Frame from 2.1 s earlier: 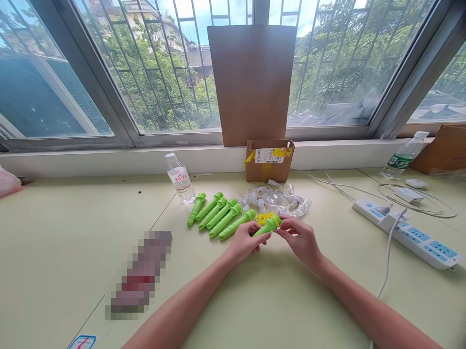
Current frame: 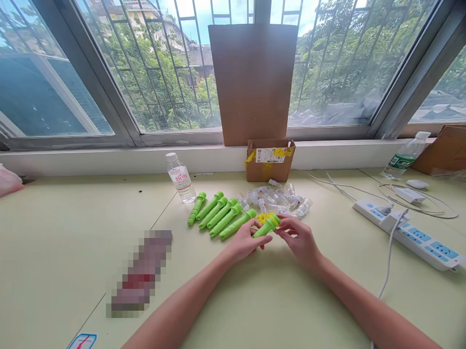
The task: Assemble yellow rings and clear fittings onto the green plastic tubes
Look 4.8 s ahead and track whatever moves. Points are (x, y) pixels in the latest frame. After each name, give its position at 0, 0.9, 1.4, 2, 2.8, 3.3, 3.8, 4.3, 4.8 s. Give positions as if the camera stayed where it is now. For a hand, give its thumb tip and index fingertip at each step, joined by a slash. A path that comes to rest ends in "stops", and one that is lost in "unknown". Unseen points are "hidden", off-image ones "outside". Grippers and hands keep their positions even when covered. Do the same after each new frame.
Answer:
left hand: (273, 236)/(264, 232) (269, 229)/(269, 236) (273, 235)/(269, 235) (272, 235)/(268, 239) (270, 230)/(271, 237) (269, 229)/(271, 239) (273, 236)/(265, 231) stops

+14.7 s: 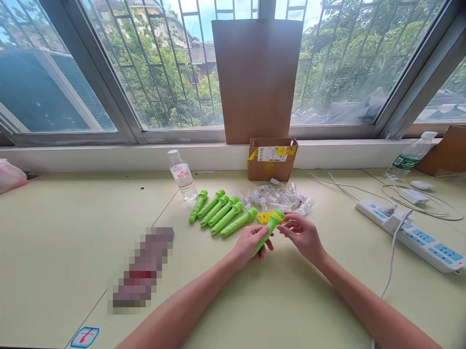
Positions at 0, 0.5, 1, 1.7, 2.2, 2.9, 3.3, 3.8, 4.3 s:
left hand: (271, 226)/(274, 238) (269, 225)/(274, 238) (276, 231)/(275, 236) (277, 233)/(269, 232) (274, 228)/(275, 240) (274, 228)/(276, 237) (277, 233)/(268, 231) (273, 226)/(273, 240) (277, 231)/(270, 234)

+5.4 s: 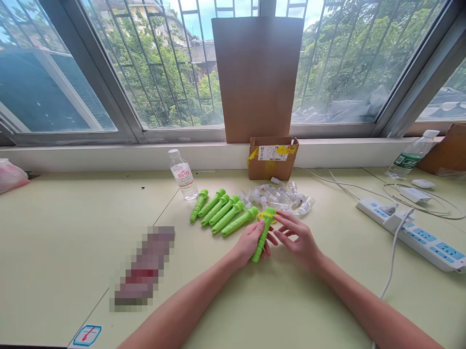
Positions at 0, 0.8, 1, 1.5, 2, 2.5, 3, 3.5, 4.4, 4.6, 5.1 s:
green plastic tube: (264, 234) (264, 233) (264, 233) (269, 231) stops
yellow ring: (269, 215) (269, 216) (269, 216) (275, 220) (278, 225) (278, 224) (280, 227) stops
left hand: (267, 220)/(275, 230) (266, 220)/(272, 229) (266, 220)/(273, 230) (273, 226)/(274, 234) (273, 234)/(270, 228) stops
right hand: (278, 233)/(273, 217) (286, 221)/(280, 209) (286, 223)/(281, 211) (293, 223)/(286, 212) (286, 219)/(287, 212) (293, 217)/(290, 214) (298, 217)/(295, 215) (288, 221)/(287, 222) (287, 220)/(288, 225) (290, 219)/(288, 221) (290, 219)/(291, 225)

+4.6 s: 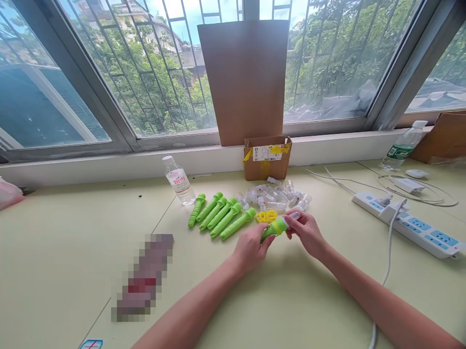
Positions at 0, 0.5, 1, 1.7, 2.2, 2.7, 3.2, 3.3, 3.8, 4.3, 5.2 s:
yellow ring: (277, 226) (277, 227) (279, 226) (266, 221) (267, 220) (269, 220) (270, 220) (270, 220) (271, 221) (273, 222) (278, 226)
small clear and white fitting: (289, 219) (289, 218) (291, 218) (272, 208) (273, 208) (275, 208) (277, 208) (278, 208) (280, 209) (284, 212) (289, 221)
clear plastic cap: hidden hidden hidden hidden hidden hidden hidden hidden (294, 212) (304, 212) (295, 220)
right hand: (287, 218)/(286, 220) (287, 218)/(289, 224) (289, 218)/(289, 224) (284, 218)/(279, 204) (284, 220)/(279, 206) (285, 219)/(280, 212) (282, 219)/(284, 217) (280, 220)/(279, 214) (288, 215)/(281, 208) (318, 205)/(307, 210) (306, 209)/(299, 214)

